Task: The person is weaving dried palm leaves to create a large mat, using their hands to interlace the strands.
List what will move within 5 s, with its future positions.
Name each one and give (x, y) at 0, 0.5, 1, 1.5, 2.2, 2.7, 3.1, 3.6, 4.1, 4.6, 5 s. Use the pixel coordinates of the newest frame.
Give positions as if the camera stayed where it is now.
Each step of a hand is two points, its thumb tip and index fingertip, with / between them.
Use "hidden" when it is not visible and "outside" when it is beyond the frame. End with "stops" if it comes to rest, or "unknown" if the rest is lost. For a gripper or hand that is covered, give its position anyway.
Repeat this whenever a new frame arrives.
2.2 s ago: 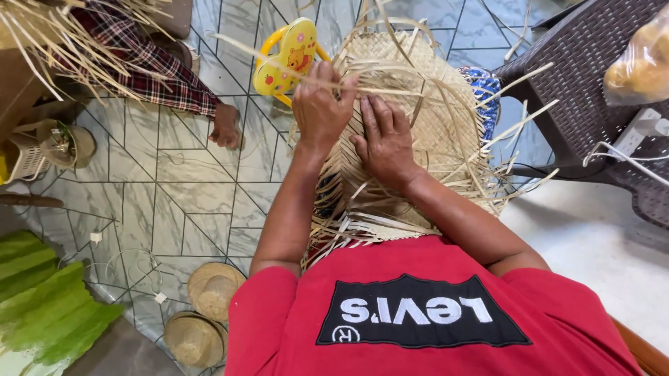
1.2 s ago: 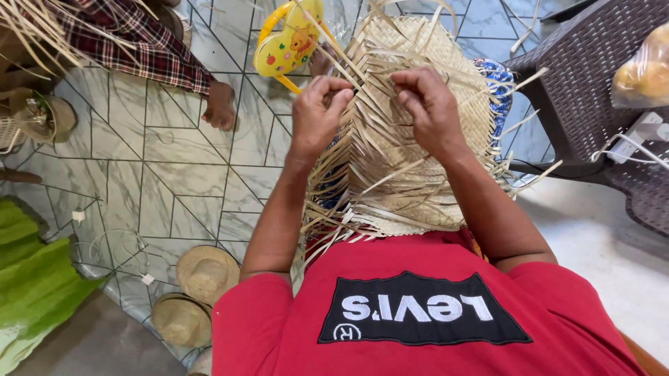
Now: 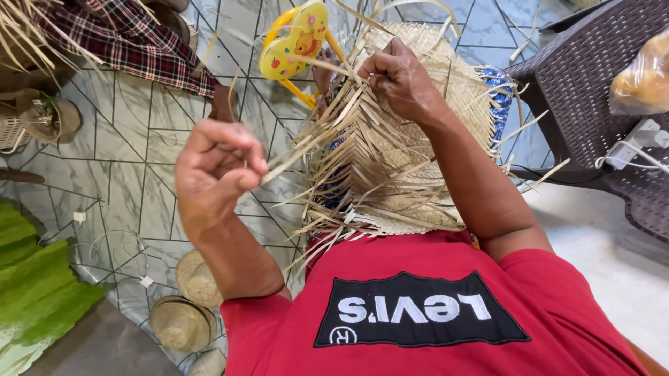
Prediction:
woven palm leaf mat: (406, 131) (405, 129) (409, 131) (414, 132) (413, 133) (419, 129) (420, 127) (410, 131) (409, 131) (411, 131) (409, 124)
left hand: (255, 174)/(243, 140) (323, 130)/(320, 121) (351, 77)/(344, 65) (363, 49)/(356, 54) (382, 88)/(367, 93) (364, 81)/(360, 97) (375, 82)/(369, 89) (354, 100)/(352, 102) (351, 106)/(352, 105) (354, 99)/(352, 101) (352, 100)/(349, 93)
right hand: (371, 72)/(365, 81) (376, 75)/(375, 75) (376, 76)/(372, 76) (376, 71)/(372, 76) (378, 78)/(379, 79) (351, 121)/(357, 125) (317, 213)/(309, 205) (383, 96)/(384, 77) (381, 99)/(391, 94) (475, 120)/(481, 118) (459, 156)/(483, 127)

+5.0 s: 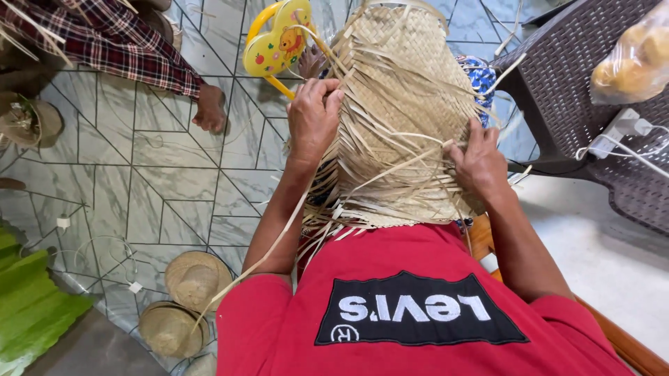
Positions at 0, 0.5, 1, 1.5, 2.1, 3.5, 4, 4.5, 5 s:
woven palm leaf mat: (399, 117) (404, 117) (414, 146) (405, 129) (405, 132) (410, 130) (410, 127) stops
left hand: (342, 93)/(339, 87) (345, 96)/(346, 91) (353, 83)/(356, 76) (355, 122)/(354, 112) (341, 142)/(349, 117) (362, 111)/(354, 105) (361, 110)/(361, 105) (354, 105)/(356, 99) (353, 108)/(354, 105)
right hand: (449, 148)/(472, 119) (455, 225)/(447, 202) (482, 240)/(480, 230) (445, 194)/(435, 182) (375, 142)/(376, 136) (373, 113)/(385, 112) (371, 112)/(383, 109) (367, 102)/(370, 107) (371, 97)/(375, 96)

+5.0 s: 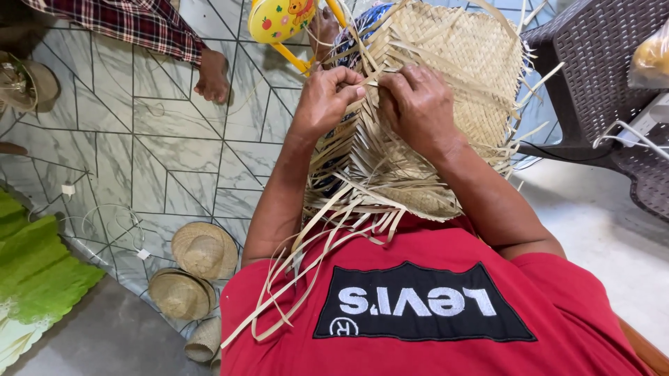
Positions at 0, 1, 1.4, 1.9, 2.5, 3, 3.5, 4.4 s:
left hand: (361, 93)/(362, 89) (358, 93)/(357, 91) (362, 79)/(361, 79) (357, 81)/(357, 81) (364, 82)/(360, 78) (364, 83)/(361, 77) (357, 82)/(365, 78) (369, 78)/(371, 79)
right hand: (381, 82)/(385, 81) (376, 90)/(378, 74) (369, 108)/(371, 81) (365, 64)/(372, 66) (356, 55)/(357, 53) (357, 65)/(358, 62) (375, 97)/(377, 100) (389, 82)/(394, 89)

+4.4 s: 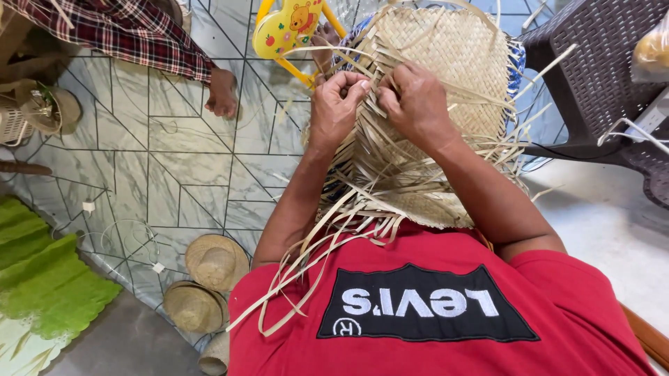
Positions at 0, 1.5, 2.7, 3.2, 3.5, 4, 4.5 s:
left hand: (364, 85)/(367, 86) (360, 83)/(354, 83) (361, 75)/(359, 77) (359, 75)/(356, 76) (359, 75)/(358, 79) (364, 79)/(359, 78) (362, 78)/(359, 72)
right hand: (384, 89)/(390, 95) (352, 67)/(353, 57) (369, 98)/(374, 97) (382, 83)/(396, 75) (385, 91)/(402, 91) (355, 52)/(369, 63) unknown

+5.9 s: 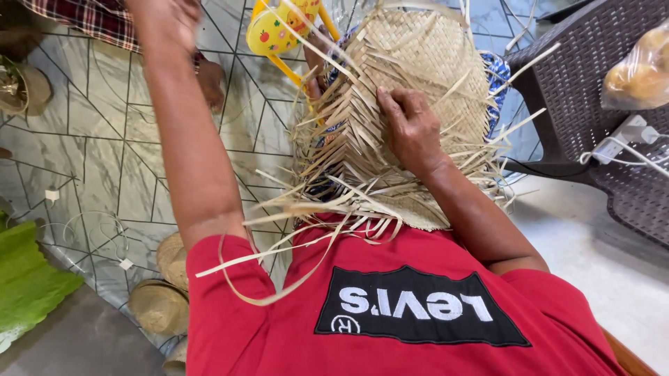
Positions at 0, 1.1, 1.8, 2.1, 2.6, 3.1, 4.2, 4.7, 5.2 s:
left hand: outside (350, 87)/(337, 99) (178, 86)/(148, 62) (361, 117)/(376, 100) (364, 87)/(353, 48) (241, 146)/(245, 141) (356, 88)/(351, 92) (349, 91)/(352, 87) (353, 91)/(350, 93)
right hand: (383, 105)/(378, 90) (375, 72)/(363, 61) (370, 71)/(366, 61) (373, 69)/(374, 63) (378, 67)/(375, 68) (374, 68)/(365, 67) (388, 86)/(383, 80) (367, 78)/(367, 76) (351, 63)/(350, 55)

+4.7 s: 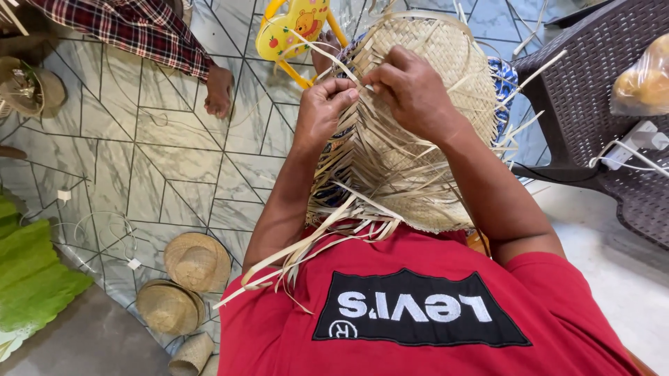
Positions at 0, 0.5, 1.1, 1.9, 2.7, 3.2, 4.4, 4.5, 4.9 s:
left hand: (354, 96)/(356, 92) (357, 96)/(354, 97) (352, 96)/(355, 88) (357, 91)/(358, 92) (368, 96)/(357, 91) (364, 91)/(362, 89) stops
right hand: (372, 83)/(371, 81) (355, 68)/(354, 61) (354, 73)/(357, 72) (385, 88)/(389, 81) (357, 73)/(366, 87) (361, 59)/(370, 59) (394, 93)/(402, 98) (392, 91)/(400, 91) (386, 97)/(397, 100)

